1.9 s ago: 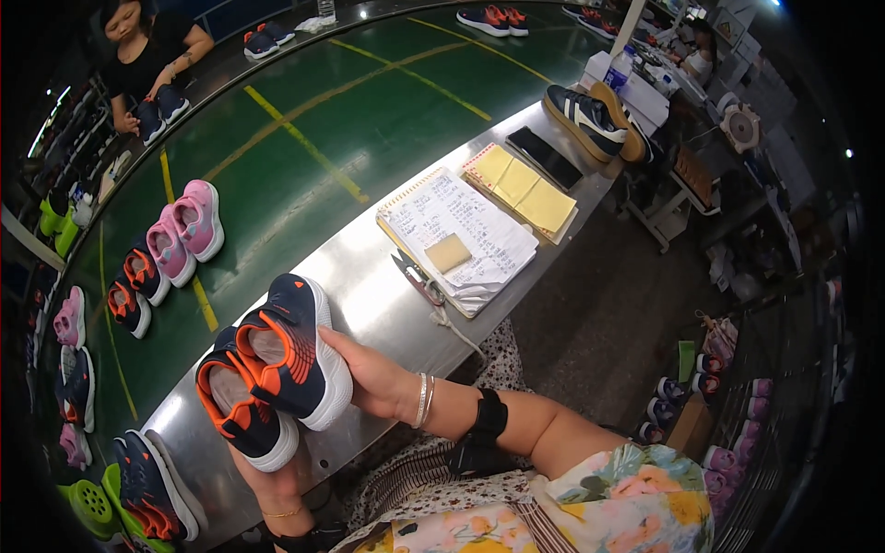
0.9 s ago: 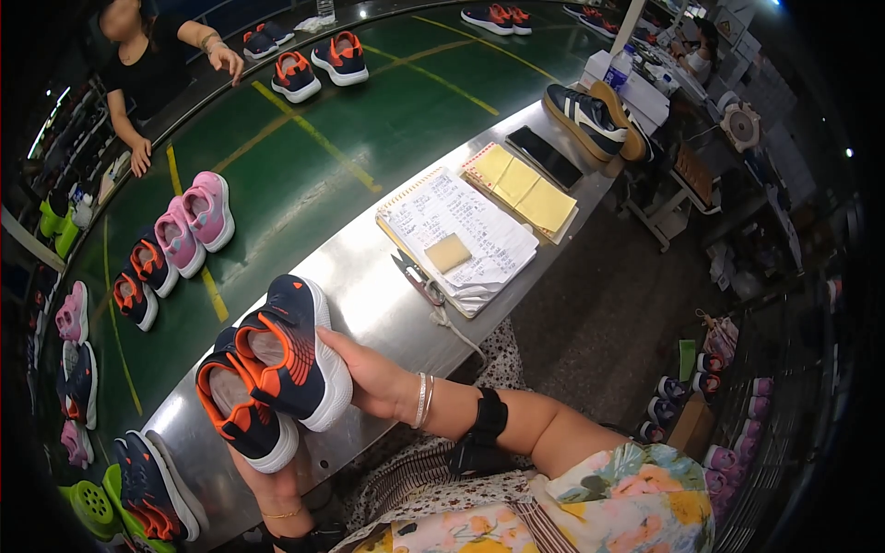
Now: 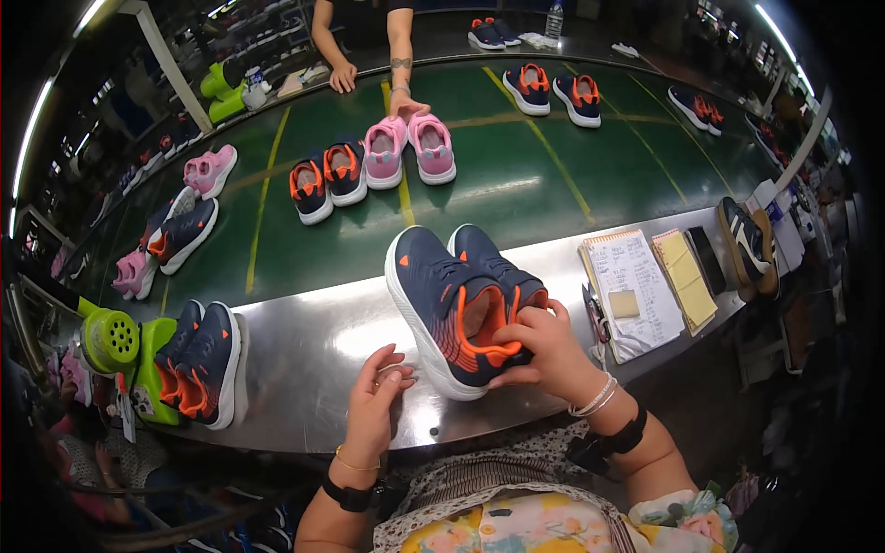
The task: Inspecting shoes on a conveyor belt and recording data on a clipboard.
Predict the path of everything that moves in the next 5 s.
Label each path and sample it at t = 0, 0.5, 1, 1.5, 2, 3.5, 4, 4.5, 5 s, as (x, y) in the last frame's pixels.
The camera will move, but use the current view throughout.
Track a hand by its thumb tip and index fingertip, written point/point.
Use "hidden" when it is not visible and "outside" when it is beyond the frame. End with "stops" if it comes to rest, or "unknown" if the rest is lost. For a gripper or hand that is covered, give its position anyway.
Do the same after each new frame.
navy and orange sneaker: (442, 311) (489, 284) (527, 173) (601, 134) stops
navy and orange sneaker: (495, 276) (535, 214) (571, 153) (639, 151) stops
navy and orange sneaker: (310, 189) (310, 189) (310, 189) (310, 189) (324, 180) (420, 321) (432, 325) (416, 307) (417, 309)
navy and orange sneaker: (344, 170) (344, 170) (344, 170) (344, 170) (368, 164) (520, 309) (514, 319) (498, 298) (499, 298)
left hand: (397, 375)/(394, 348) (367, 388)/(373, 379) (372, 398)/(374, 395) (353, 307)/(346, 274) (355, 188)/(340, 180) (382, 351)/(404, 337) (405, 354)/(424, 330) (415, 382)/(390, 322) (417, 382)/(393, 329)
right hand: (502, 382)/(499, 342) (605, 300)/(545, 263) (564, 210)/(570, 180) (540, 352)/(542, 327) (495, 386)/(491, 342) (517, 339)/(498, 320) (534, 332)/(508, 317) (514, 370)/(528, 309) (511, 371)/(525, 320)

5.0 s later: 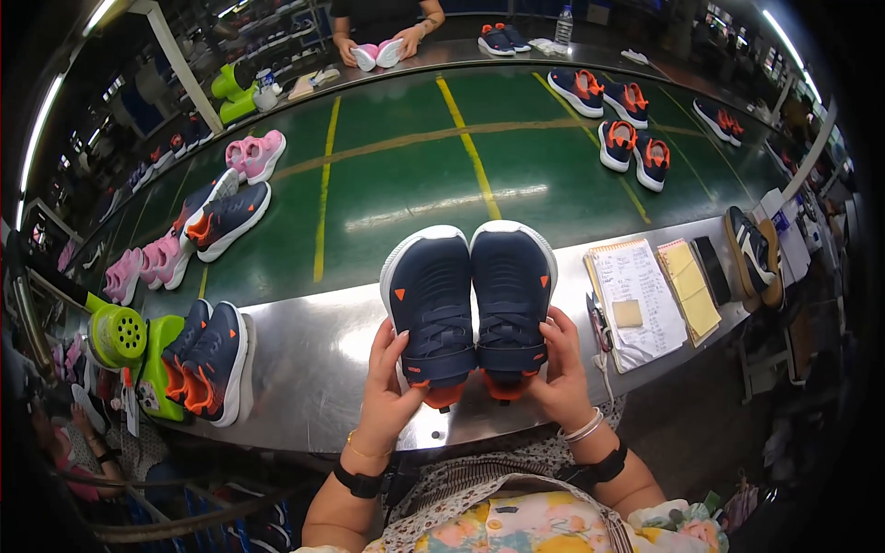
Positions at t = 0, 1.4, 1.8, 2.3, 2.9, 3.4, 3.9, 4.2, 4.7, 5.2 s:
navy and orange sneaker: (431, 312) (424, 327) (410, 332) stops
navy and orange sneaker: (513, 304) (519, 318) (503, 325) (500, 340) (476, 454) (473, 458) (474, 459) (476, 459) (479, 464) (476, 453)
beige rubber cleaning block: (626, 314) (626, 314) (626, 314) (626, 314) (632, 315) (535, 422) (520, 417) (533, 422) (506, 400) (614, 317)
left hand: (429, 384)/(407, 332) (419, 401)/(393, 346) (409, 367)/(385, 329) (408, 361)/(373, 317) (505, 452)/(508, 403) (507, 450)/(495, 420) (508, 448)/(496, 419) (509, 450)/(497, 421) (513, 449)/(501, 420) (501, 439)/(495, 406)
right hand: (520, 374)/(536, 325) (537, 365)/(554, 320) (520, 376)/(530, 328) (541, 385)/(530, 333) (629, 325)/(628, 299) (522, 438)/(532, 412) (504, 431)/(513, 406) (516, 437)/(525, 415) (500, 413)/(507, 393) (597, 330)/(607, 300)

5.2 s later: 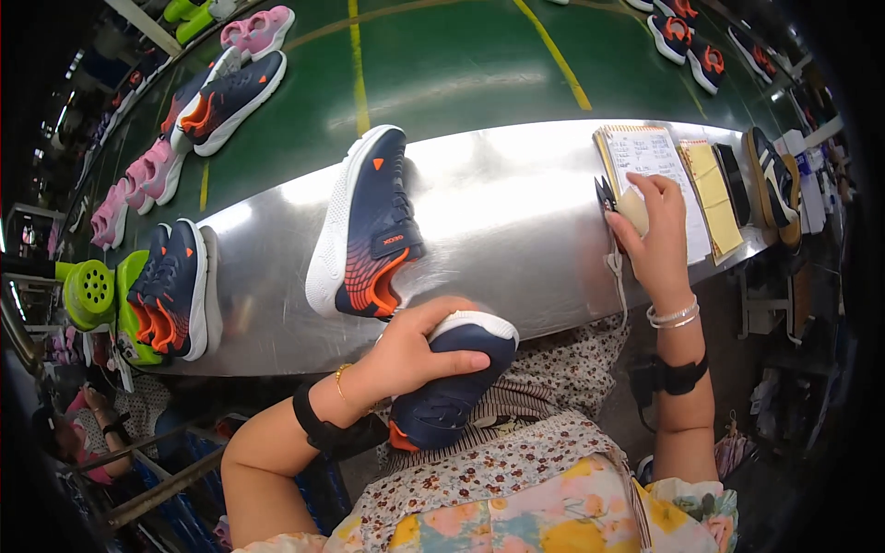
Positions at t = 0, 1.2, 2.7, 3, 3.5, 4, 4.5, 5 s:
navy and orange sneaker: (364, 224) (360, 221) (417, 244) (467, 256) (473, 260) (476, 263) (452, 282) (389, 236)
navy and orange sneaker: (449, 380) (503, 217) (468, 182) (468, 182) (468, 182) (468, 182) (468, 182) (466, 219)
beige rubber cleaning block: (632, 210) (626, 213) (629, 196) (569, 236) (519, 223) (535, 226) (622, 202) (627, 226)
left hand: (482, 362)/(477, 314) (320, 209)/(355, 192) (417, 275)/(400, 221) (468, 311)/(450, 240) (478, 306)/(464, 245) (476, 308)/(467, 250) (443, 348)/(443, 278) (382, 311)/(396, 303)
right hand: (608, 224)/(623, 187) (548, 200)/(526, 173) (611, 199)/(618, 183) (549, 245)/(555, 214) (505, 250)/(516, 222) (520, 256)/(536, 221) (611, 207)/(617, 185) (527, 254)/(515, 235)

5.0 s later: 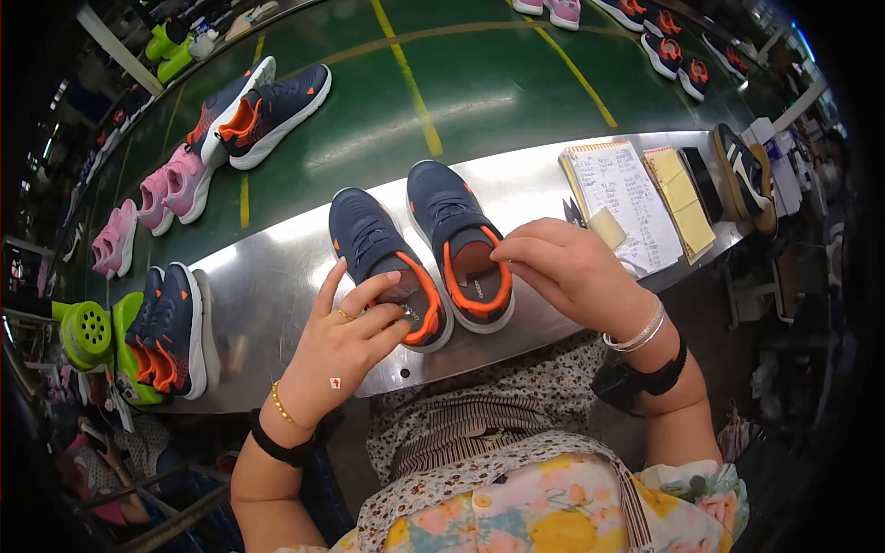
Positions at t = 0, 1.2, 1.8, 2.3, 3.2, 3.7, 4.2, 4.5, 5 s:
navy and orange sneaker: (387, 267) (335, 256) (335, 256) (335, 256) (335, 256) (335, 256) (335, 256) (335, 256) (343, 266)
navy and orange sneaker: (459, 245) (460, 239) (456, 226) (447, 231) (431, 233) (453, 235) (438, 244) (430, 255) (426, 271)
left hand: (388, 336)/(401, 328) (465, 323)/(465, 290) (466, 312)/(463, 276) (447, 320)/(454, 278) (448, 324)/(435, 287) (452, 327)/(437, 273) (438, 362)/(442, 311) (425, 370)/(434, 323) (422, 381)/(431, 351)
right hand: (518, 271)/(506, 255) (653, 188)/(655, 180) (651, 184)/(650, 183) (642, 190)/(645, 182) (642, 188)/(645, 185) (621, 208)/(617, 208) (534, 360)/(538, 344) (518, 365)/(516, 349) (469, 324)/(464, 272)

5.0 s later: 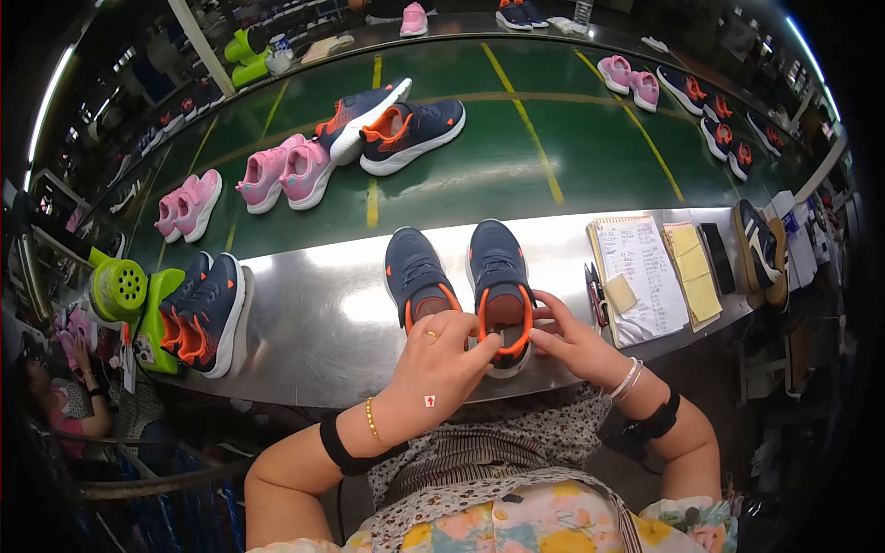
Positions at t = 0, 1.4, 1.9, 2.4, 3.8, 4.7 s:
navy and orange sneaker: (419, 283) outside hidden hidden hidden hidden
navy and orange sneaker: (499, 293) outside hidden hidden hidden hidden
navy and orange sneaker: (359, 118) (359, 118) (359, 118) (359, 118) (359, 118) (396, 295)
navy and orange sneaker: (412, 134) (412, 134) (412, 134) (412, 134) (412, 134) (472, 292)
left hand: (486, 378)/(504, 348) outside (143, 517)/(129, 515) (278, 311)/(275, 293) (356, 315)/(347, 290) (369, 334)/(377, 309)
right hand: (530, 336)/(527, 300) (524, 330)/(519, 301) (497, 346)/(501, 307) (415, 200)/(420, 160) (510, 305)/(521, 268) (494, 326)/(478, 306)

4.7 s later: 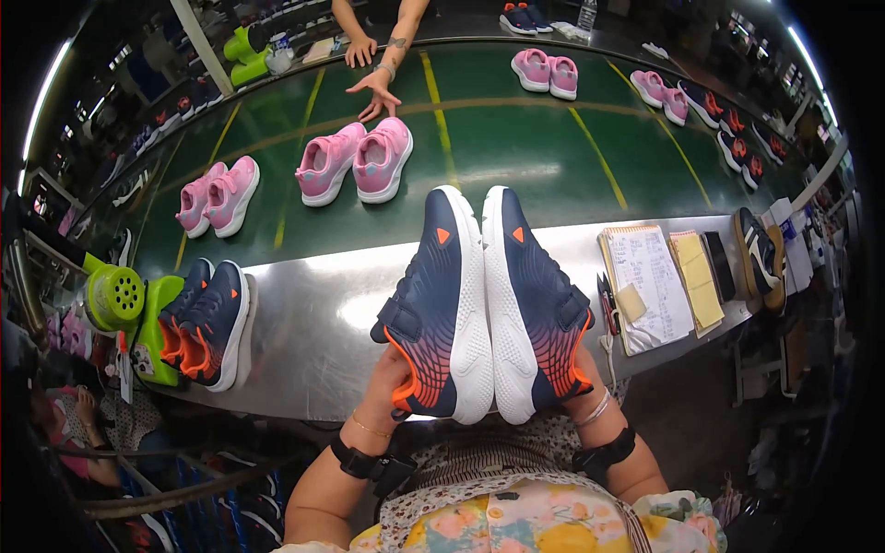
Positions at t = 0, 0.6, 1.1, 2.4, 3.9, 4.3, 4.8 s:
navy and orange sneaker: (440, 307) (426, 279) (417, 278) (424, 314) (396, 301) (373, 307) (386, 318)
navy and orange sneaker: (532, 304) (530, 276) (532, 278) (518, 312) (474, 299) stops
left hand: (418, 350)/(422, 323) (421, 370)/(401, 310) (411, 367)/(401, 322) (395, 318)/(400, 296) (378, 338)/(366, 293) (388, 363)/(356, 301) (377, 389)/(349, 309)
right hand: (551, 337)/(532, 317) (537, 361)/(565, 299) (534, 360)/(561, 315) (546, 315)/(537, 284) (581, 285)/(587, 258) (419, 345)/(410, 308) (460, 278)/(442, 244)

